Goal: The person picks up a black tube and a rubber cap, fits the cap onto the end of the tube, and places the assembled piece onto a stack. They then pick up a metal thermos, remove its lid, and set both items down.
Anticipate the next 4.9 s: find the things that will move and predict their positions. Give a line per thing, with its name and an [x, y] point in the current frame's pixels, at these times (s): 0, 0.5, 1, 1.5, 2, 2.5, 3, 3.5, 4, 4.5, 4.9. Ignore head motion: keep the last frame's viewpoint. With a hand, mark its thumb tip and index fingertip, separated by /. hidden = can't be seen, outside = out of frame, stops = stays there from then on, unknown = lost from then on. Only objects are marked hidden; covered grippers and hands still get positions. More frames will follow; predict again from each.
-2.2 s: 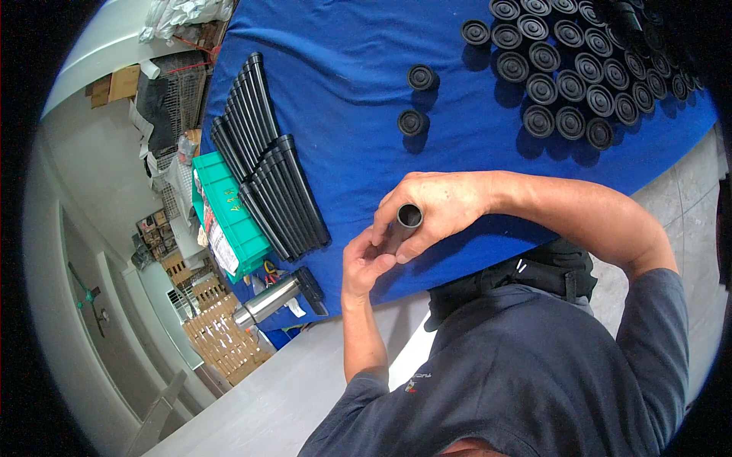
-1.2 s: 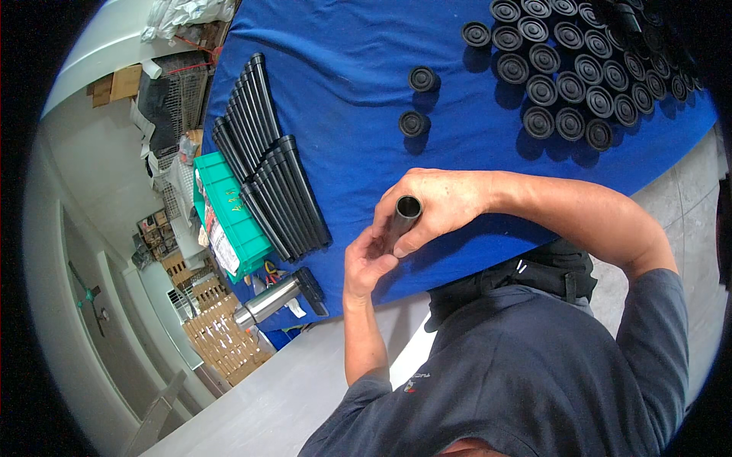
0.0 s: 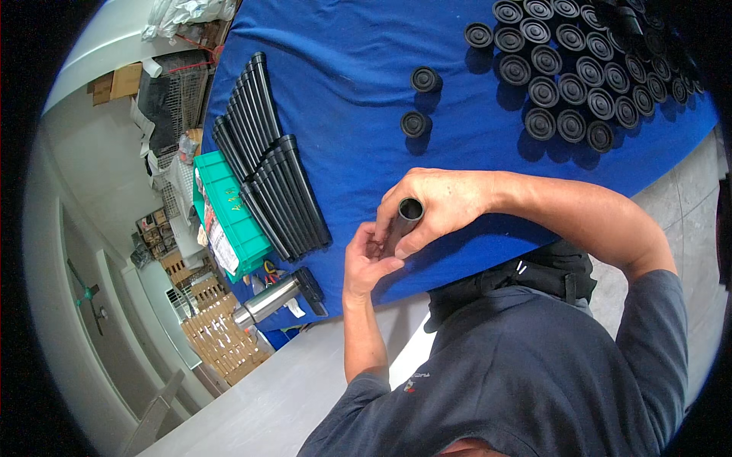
right hand: [406, 255]/[386, 242] [408, 257]/[387, 243] [407, 253]/[387, 240] [405, 255]/[385, 241] [403, 253]/[385, 239] [403, 252]/[389, 239] [405, 254]/[387, 239] [404, 252]/[388, 239] [405, 253]/[387, 237] [405, 251]/[389, 238] [402, 244]/[391, 227]

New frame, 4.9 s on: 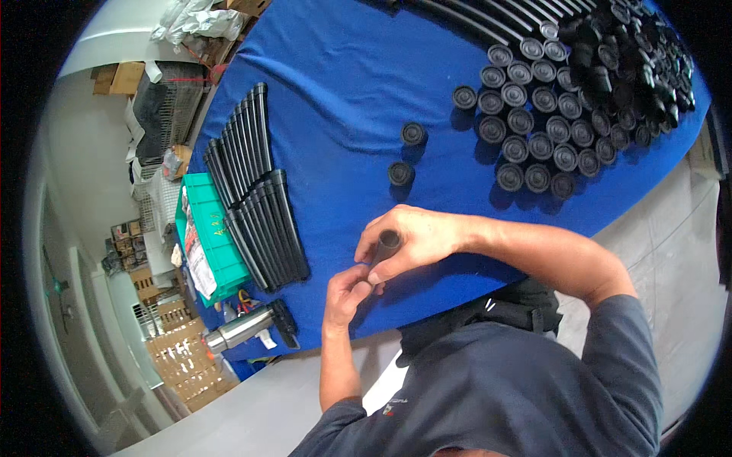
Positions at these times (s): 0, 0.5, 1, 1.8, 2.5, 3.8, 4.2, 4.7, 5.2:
black plastic tube: [382, 256] [303, 236] [306, 222] [306, 228] [321, 216] [330, 206] [326, 202] [345, 195] [344, 192]
black rubber cap: [400, 174] hidden hidden [385, 186] [398, 183] [402, 183] [401, 177] [409, 192] [410, 189]
left hand: [368, 284]/[377, 275] [315, 257]/[305, 216] [328, 214]/[327, 196] [328, 225]/[316, 206] [354, 204]/[341, 190] [360, 194]/[350, 185] [353, 190]/[345, 177] [340, 189]/[338, 181] [342, 187]/[339, 180]
right hand: [380, 281]/[369, 266] [364, 223]/[366, 212] [392, 188]/[383, 161] [393, 198]/[378, 170] [394, 200]/[383, 176] [398, 199]/[388, 176] [395, 193]/[388, 168] [393, 206]/[391, 184] [396, 200]/[391, 179]

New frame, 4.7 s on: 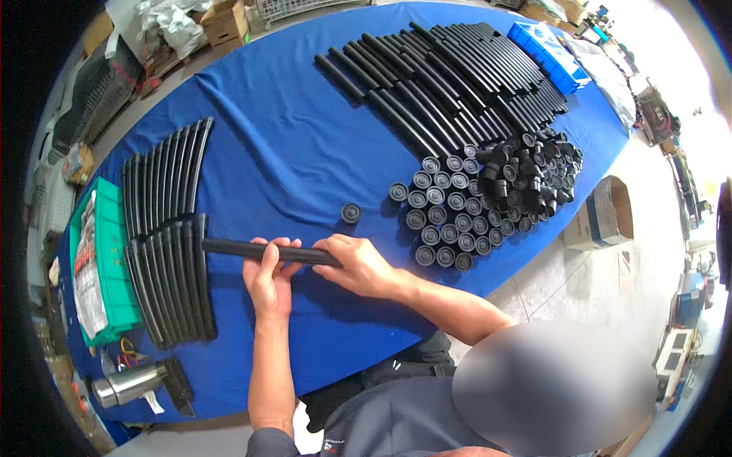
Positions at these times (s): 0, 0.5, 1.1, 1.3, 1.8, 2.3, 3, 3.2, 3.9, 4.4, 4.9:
black rubber cap: [335, 259] [335, 257] [336, 256] [339, 256] [331, 256] [338, 259] [337, 258] [339, 255] [347, 249] [338, 258] [341, 254]

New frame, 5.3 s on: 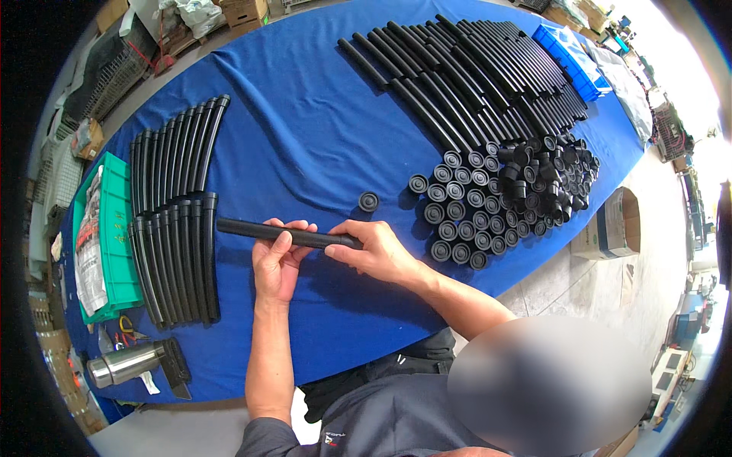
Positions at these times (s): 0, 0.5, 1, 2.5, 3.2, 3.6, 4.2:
right hand: [333, 258]/[334, 243] [334, 253]/[331, 226] [331, 257]/[331, 230] [331, 256]/[331, 231] [330, 255]/[333, 228] [330, 254]/[330, 234] [332, 250]/[332, 228]

